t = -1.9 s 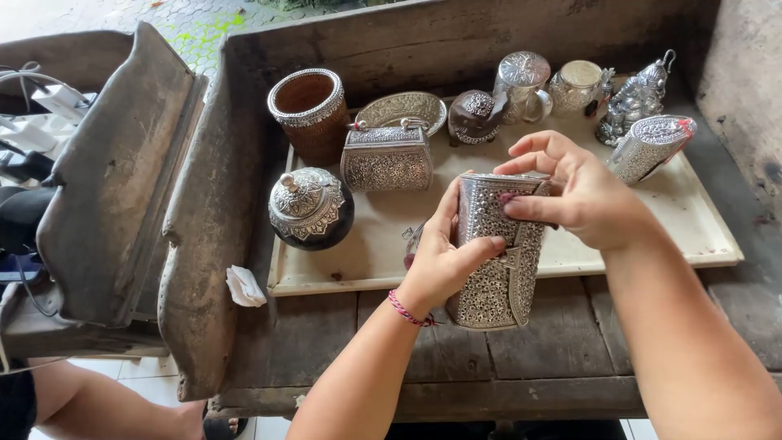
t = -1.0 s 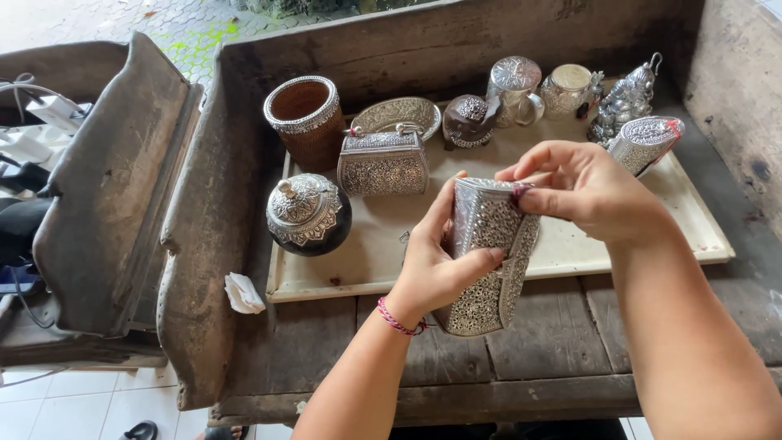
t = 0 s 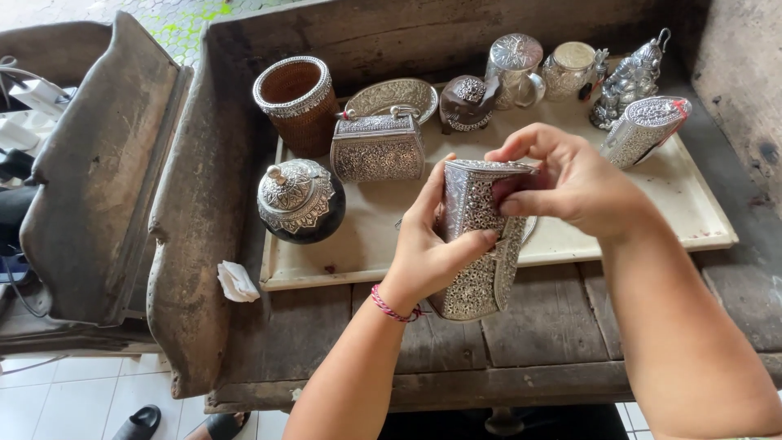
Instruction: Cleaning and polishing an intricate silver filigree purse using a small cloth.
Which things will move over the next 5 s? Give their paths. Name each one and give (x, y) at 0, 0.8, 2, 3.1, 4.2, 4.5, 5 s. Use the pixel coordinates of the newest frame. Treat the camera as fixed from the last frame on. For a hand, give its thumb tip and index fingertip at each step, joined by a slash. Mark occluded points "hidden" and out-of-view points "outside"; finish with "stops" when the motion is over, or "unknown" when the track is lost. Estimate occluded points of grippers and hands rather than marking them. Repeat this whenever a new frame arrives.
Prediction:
silver filigree clutch purse with curved flap: (480, 240) (483, 241) (461, 227) (430, 207) (435, 202) (418, 190) (399, 186)
small maroon polishing cloth: (510, 192) (504, 200) (492, 203) (484, 180) (453, 212) (469, 222) (457, 238)
left hand: (493, 234)/(454, 156) (493, 242)/(458, 161) (451, 214)/(426, 145) (397, 199)/(401, 159) (420, 193)/(392, 145) (396, 186)/(364, 144) (376, 184)/(354, 143)
right hand: (496, 215)/(498, 157) (497, 194)/(504, 169) (483, 228)/(485, 133) (487, 212)/(480, 188) (445, 221)/(462, 211) (464, 229)/(477, 211) (464, 245)/(475, 239)

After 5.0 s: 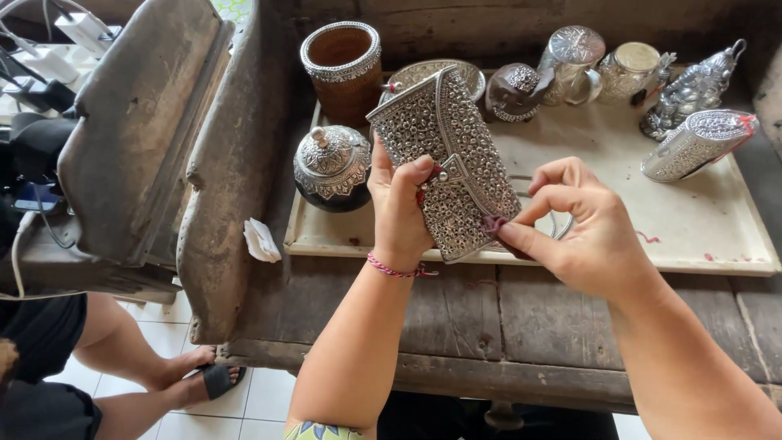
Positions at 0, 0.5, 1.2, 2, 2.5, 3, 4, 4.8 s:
silver filigree clutch purse with curved flap: (445, 165) (447, 166) (475, 181) (455, 172) (464, 173) (475, 181) stops
small maroon polishing cloth: (497, 226) (499, 216) (461, 227) (490, 215) (467, 245) (458, 253) (484, 206) (513, 201)
left hand: (422, 160)/(405, 116) (430, 160)/(405, 118) (468, 171)/(442, 129) (434, 149)/(406, 121) (445, 152)/(412, 122) (459, 159)/(435, 123) (451, 163)/(428, 120) (451, 171)/(436, 118)
right hand: (503, 235)/(516, 230) (502, 219)/(518, 219) (466, 228)/(482, 221) (493, 230)/(506, 222) (473, 259)/(477, 243) (466, 262)/(479, 249) (484, 210)/(502, 206) (511, 205)/(535, 212)

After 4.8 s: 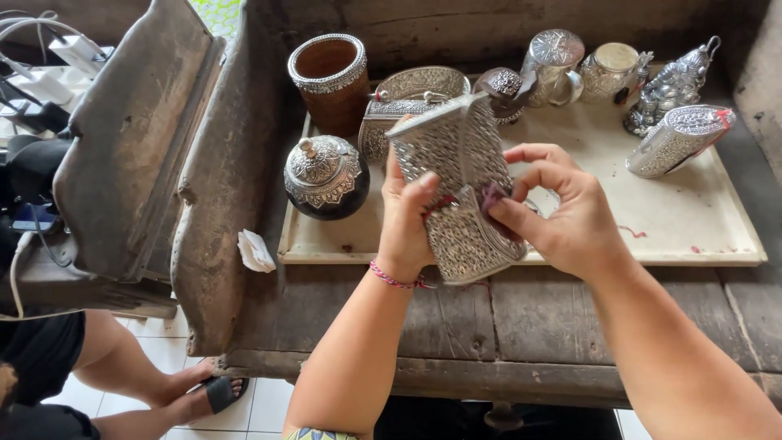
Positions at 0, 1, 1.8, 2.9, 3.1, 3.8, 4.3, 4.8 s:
silver filigree clutch purse with curved flap: (458, 189) (465, 199) (469, 211) (474, 230) (478, 232) (456, 194) (440, 179) (450, 177)
small maroon polishing cloth: (496, 203) (504, 196) (516, 190) (545, 176) (550, 180) (504, 199) (503, 206) (510, 208)
left hand: (433, 177)/(418, 125) (441, 185)/(434, 120) (439, 187)/(451, 125) (457, 200)/(479, 140) (463, 201)/(482, 146) (424, 179)/(428, 135) (408, 163)/(398, 114) (430, 167)/(400, 111)
right hand: (494, 207)/(518, 214) (504, 194)/(514, 153) (516, 205)/(511, 123) (545, 189)/(538, 165) (544, 194)/(522, 161) (499, 226)/(503, 141) (489, 230)/(476, 163) (495, 220)/(483, 165)

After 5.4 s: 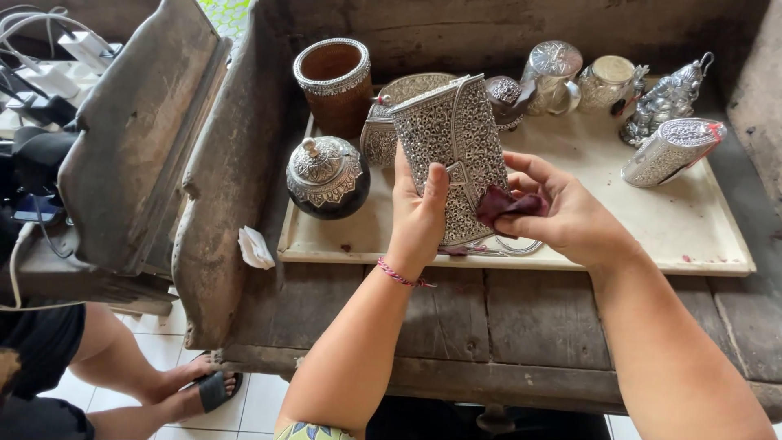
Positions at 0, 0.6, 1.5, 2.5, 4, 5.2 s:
silver filigree clutch purse with curved flap: (451, 161) (468, 169) (453, 160) (455, 167) (496, 204) (500, 214)
small maroon polishing cloth: (505, 205) (523, 206) (505, 188) (501, 174) (542, 173) (578, 183)
left hand: (438, 165)/(403, 123) (457, 174)/(421, 127) (446, 170)/(408, 129) (431, 170)/(428, 140) (491, 204)/(483, 145) (494, 215)/(488, 150)
right hand: (498, 230)/(496, 157) (513, 228)/(499, 166) (485, 206)/(514, 173) (497, 194)/(505, 176) (539, 169)/(534, 143) (570, 181)/(560, 151)

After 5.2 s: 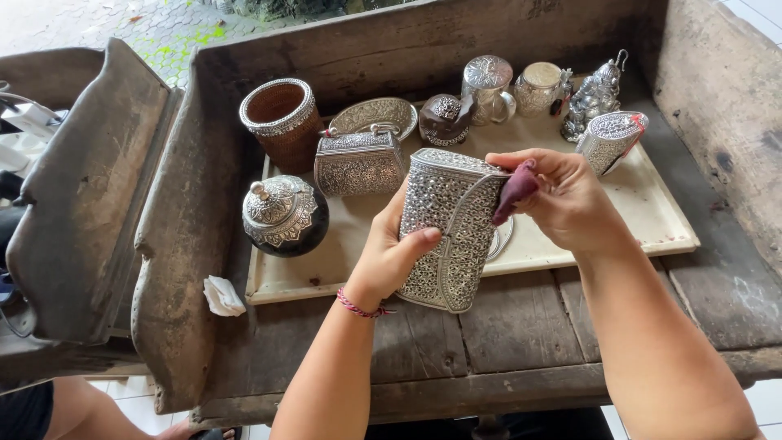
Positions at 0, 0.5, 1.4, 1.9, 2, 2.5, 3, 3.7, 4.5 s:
silver filigree clutch purse with curved flap: (450, 230) (445, 226) (434, 212) (442, 216) (450, 217) (462, 219) (422, 200) (420, 197) (412, 192)
small maroon polishing cloth: (516, 191) (499, 194) (472, 209) (491, 202) (487, 200) (491, 192) (462, 221) (457, 202) (441, 237)
left hand: (444, 231)/(430, 170) (449, 230)/(424, 159) (433, 210)/(400, 152) (443, 214)/(405, 151) (447, 220)/(405, 157) (463, 237)/(420, 167) (419, 201)/(373, 152) (419, 204)/(365, 158) (409, 201)/(364, 153)
right hand: (507, 190)/(496, 162) (493, 191)/(497, 167) (468, 219)/(475, 127) (481, 209)/(482, 138) (481, 197)/(487, 146) (481, 202)/(498, 156) (456, 226)/(455, 156) (444, 201)/(472, 171) (424, 241)/(447, 178)

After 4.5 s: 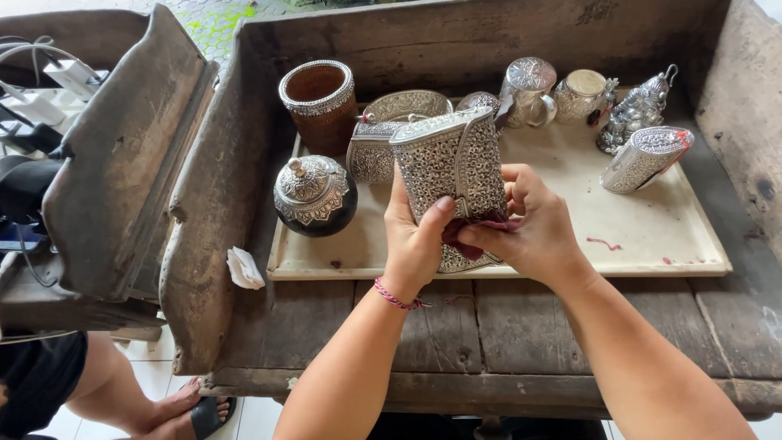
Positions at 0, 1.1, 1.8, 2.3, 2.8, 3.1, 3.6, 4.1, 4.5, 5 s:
silver filigree clutch purse with curved flap: (451, 187) (429, 179) (433, 179) (431, 179) (432, 179) (438, 181) (441, 186) (457, 199) (456, 199) (460, 211)
small maroon polishing cloth: (474, 235) (482, 244) (467, 247) (481, 248) (487, 246) (476, 244) (494, 189) (500, 211) (494, 216) (517, 207)
left hand: (448, 195)/(407, 143) (423, 190)/(395, 149) (431, 193)/(394, 148) (428, 192)/(394, 148) (430, 195)/(395, 150) (438, 198)/(394, 151) (417, 191)/(414, 167) (436, 198)/(440, 169) (438, 195)/(444, 166) (443, 205)/(448, 170)
right hand: (458, 237)/(487, 177) (469, 242)/(480, 189) (452, 233)/(469, 192) (468, 240)/(474, 191) (472, 242)/(478, 196) (466, 229)/(479, 189) (492, 198)/(500, 194) (494, 203)/(507, 198) (476, 211)/(493, 203) (502, 206)/(513, 193)

